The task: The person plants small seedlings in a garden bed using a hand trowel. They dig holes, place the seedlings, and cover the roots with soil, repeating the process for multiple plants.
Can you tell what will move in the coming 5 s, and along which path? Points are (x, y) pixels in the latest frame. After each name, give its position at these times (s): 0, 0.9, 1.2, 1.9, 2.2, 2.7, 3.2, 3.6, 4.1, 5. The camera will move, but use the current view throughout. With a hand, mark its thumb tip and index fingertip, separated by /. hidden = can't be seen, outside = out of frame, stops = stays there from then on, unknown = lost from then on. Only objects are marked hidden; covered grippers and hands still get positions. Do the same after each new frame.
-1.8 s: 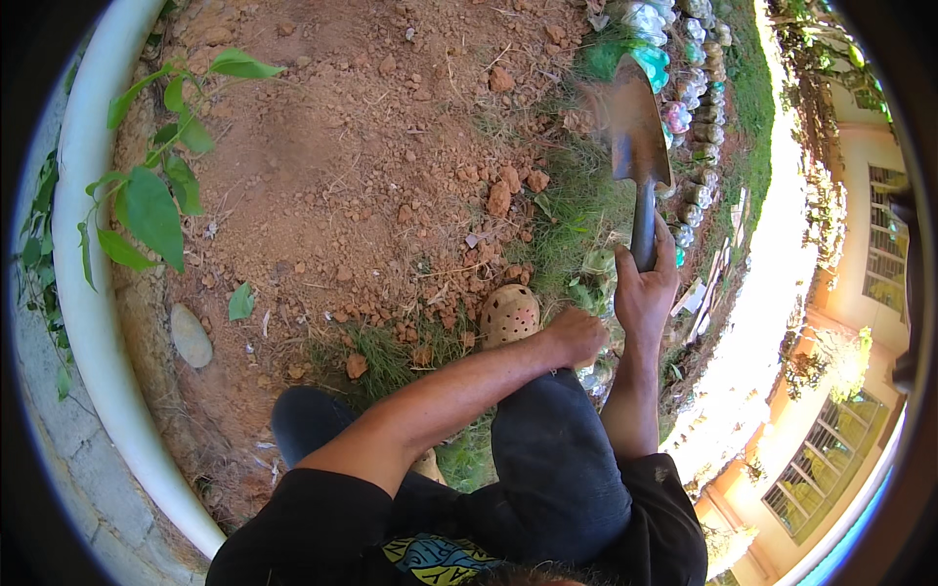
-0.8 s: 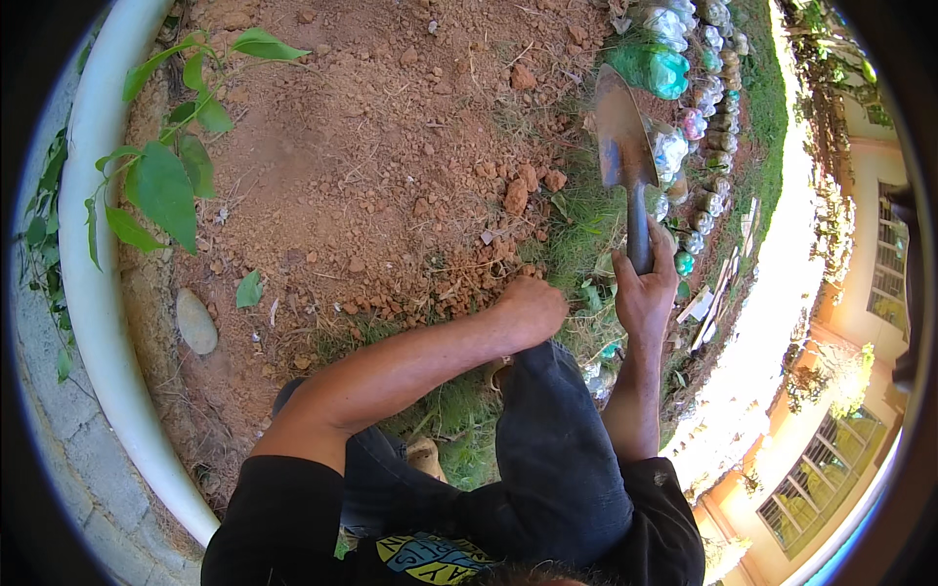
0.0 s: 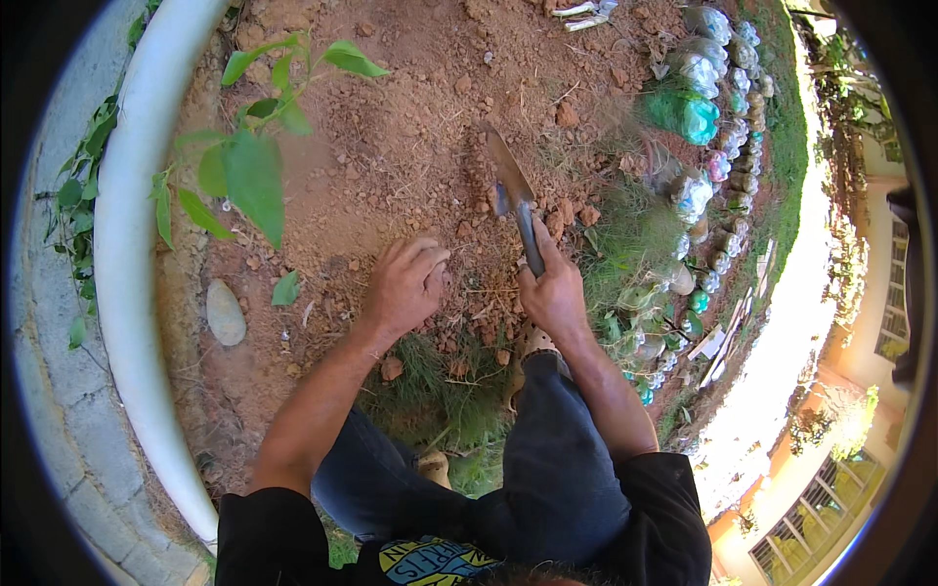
metal hand trowel with dark handle: (519, 202) (513, 151) (514, 124) (532, 178) (522, 123) (518, 84) (503, 84) (500, 72) (515, 87) (474, 240)
left hand: (441, 267)/(446, 251) (425, 260)/(410, 218) (422, 260)/(413, 216) (403, 248)/(387, 207) (400, 249)/(384, 208) unknown
right hand: (529, 267)/(546, 215) (520, 216)/(532, 165) (516, 194)/(540, 138) (530, 233)/(554, 176) (518, 191)/(551, 140) (494, 137)/(531, 110) (492, 136)/(499, 103) (491, 134)/(496, 101) (510, 147)/(513, 108) (534, 284)/(509, 232)

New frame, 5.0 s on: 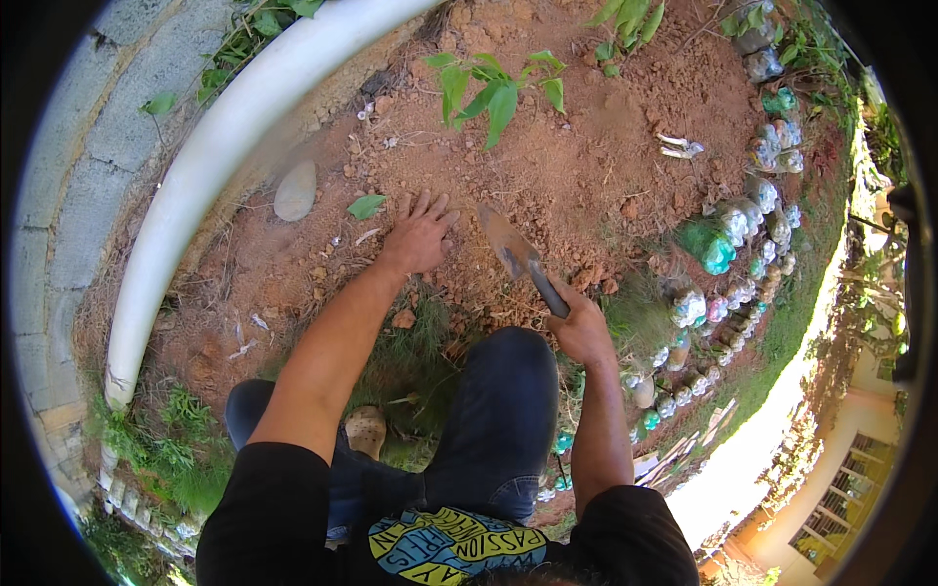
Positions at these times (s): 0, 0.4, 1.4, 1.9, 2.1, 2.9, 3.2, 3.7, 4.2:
metal hand trowel with dark handle: (525, 259) (492, 224) (471, 221) (462, 224) (423, 231) (418, 264) (391, 257) (364, 272) (412, 277)
left hand: (449, 242)/(452, 209) (429, 249)/(428, 220) (293, 231)/(300, 226) (300, 260)/(305, 249) (328, 277)/(333, 270) (322, 266)/(327, 257) (308, 266)/(312, 258) (315, 262)/(320, 251) (347, 267)/(351, 257)
right hand: (550, 313)/(552, 267) (523, 278)/(521, 234) (478, 272)/(492, 253) (434, 265)/(467, 248) (394, 280)/(430, 255) (387, 318)/(425, 287) (377, 304)/(410, 261) (363, 335)/(386, 287) (390, 330)/(426, 295)

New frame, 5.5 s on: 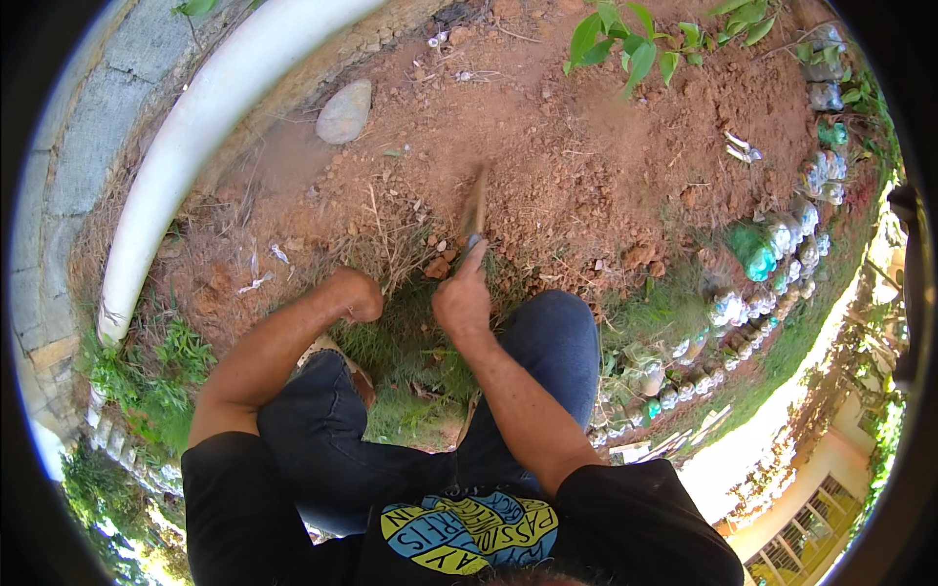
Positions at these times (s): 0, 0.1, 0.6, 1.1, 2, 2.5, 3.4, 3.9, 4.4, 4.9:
metal hand trowel with dark handle: (478, 223) (460, 243) (486, 204) (538, 224) (528, 236) (557, 204) (535, 260) (569, 232) (582, 199) (573, 173)
left hand: (350, 315)/(346, 319) (342, 320)/(337, 325) (406, 276)/(377, 272) (417, 261)/(412, 251) (407, 291)/(410, 288) (484, 298)/(453, 297) (458, 298)/(448, 297) (457, 308)/(443, 305) (501, 227)/(484, 216) (488, 245)/(491, 230)
right hand: (450, 284)/(492, 245) (435, 303)/(473, 260) (481, 277)/(512, 222) (566, 280)/(561, 232) (556, 285)/(546, 236) (574, 256)/(575, 206) (570, 302)/(552, 257) (596, 283)/(591, 242) (623, 190)/(640, 173) (612, 133)/(627, 139)

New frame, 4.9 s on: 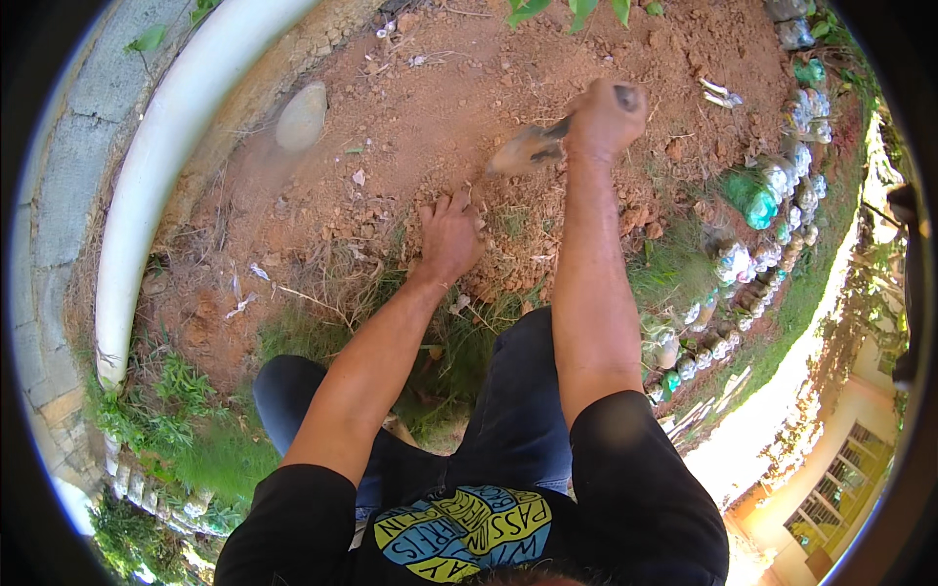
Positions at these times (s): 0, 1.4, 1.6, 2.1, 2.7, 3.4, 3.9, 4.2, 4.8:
metal hand trowel with dark handle: (545, 139) (506, 174) (496, 176) (493, 162) (496, 164) (496, 163) (519, 135) (501, 153) (438, 191)
bunch of uprooted grass and weeds: (506, 229) (464, 270) (459, 279) (454, 239) (385, 257) (351, 314) (446, 227) (408, 272) (416, 252)
left hand: (471, 232)/(472, 216) (446, 273)/(455, 258) (432, 285)/(445, 268) (446, 246)/(452, 220) (377, 242)/(383, 247) (332, 259)/(318, 247) (454, 227)/(454, 211) (411, 272)/(416, 255) (425, 242)/(432, 239)
right hand: (580, 91)/(596, 95) (528, 101)/(540, 104) (508, 98)/(520, 105) (502, 95)/(516, 99) (505, 102)/(520, 106) (504, 98)/(518, 100) (534, 82)/(549, 93) (516, 91)/(527, 99) (437, 116)/(446, 118)

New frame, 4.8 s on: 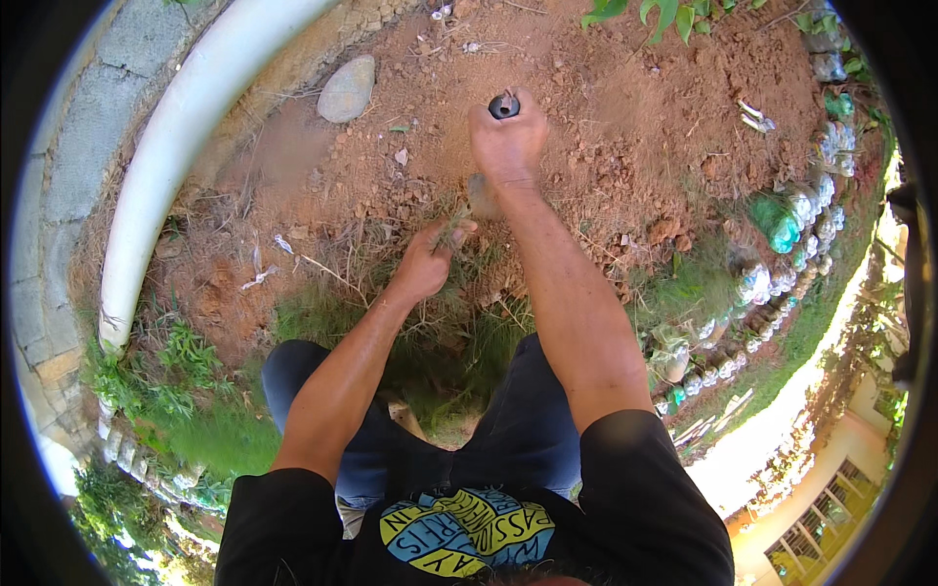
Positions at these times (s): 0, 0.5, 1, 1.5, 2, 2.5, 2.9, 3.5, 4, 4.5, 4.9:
metal hand trowel with dark handle: (485, 179) (472, 186) (521, 150) (446, 140) (506, 109) (500, 121) (482, 165) (510, 162) (490, 161) (532, 143) (546, 148)
bunch of uprooted grass and weeds: (451, 239) (408, 255) (389, 347) (351, 356) (444, 405) hidden hidden hidden hidden hidden hidden
left hand: (462, 230)/(468, 228) (395, 191)/(400, 200) (399, 301)/(407, 318) (324, 301)/(339, 324) (452, 384)/(426, 378) (457, 209)/(441, 203) (462, 284)/(456, 275) (454, 234)/(438, 227) (440, 237)/(440, 237) (450, 310)/(447, 309) (454, 239)/(445, 230)
right hand: (491, 104)/(501, 107) (460, 122)/(473, 124) (537, 72)/(553, 78) (438, 70)/(453, 67) (506, 50)/(519, 46) (500, 62)/(516, 66) (482, 88)/(494, 83) (493, 84)/(505, 85) (499, 84)/(513, 85) (532, 84)/(545, 89) (543, 85)/(556, 82)

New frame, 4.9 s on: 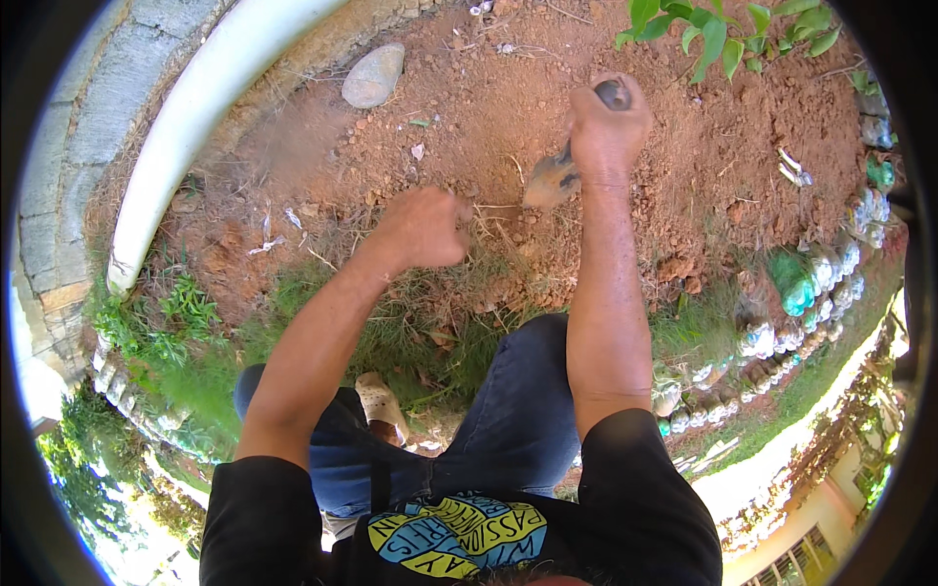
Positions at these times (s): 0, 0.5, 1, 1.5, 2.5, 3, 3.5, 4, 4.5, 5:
metal hand trowel with dark handle: (564, 166) (572, 178) (600, 217) (565, 117) (502, 45) (505, 34) (534, 52) outside (557, 62) (533, 34)
left hand: (458, 241)/(452, 230) (491, 256)/(488, 243) (496, 268)/(497, 259) (454, 235)/(455, 226) (306, 223)/(311, 212) (410, 165)/(419, 159) (424, 152)/(435, 149) (462, 162)/(480, 132) (471, 169)/(478, 126) (464, 178)/(473, 135)
right hand: (572, 99)/(586, 99) (584, 113)/(598, 114) (628, 211)/(636, 204) (608, 136)/(616, 134) outside outside outside outside outside (519, 20)/(533, 17)

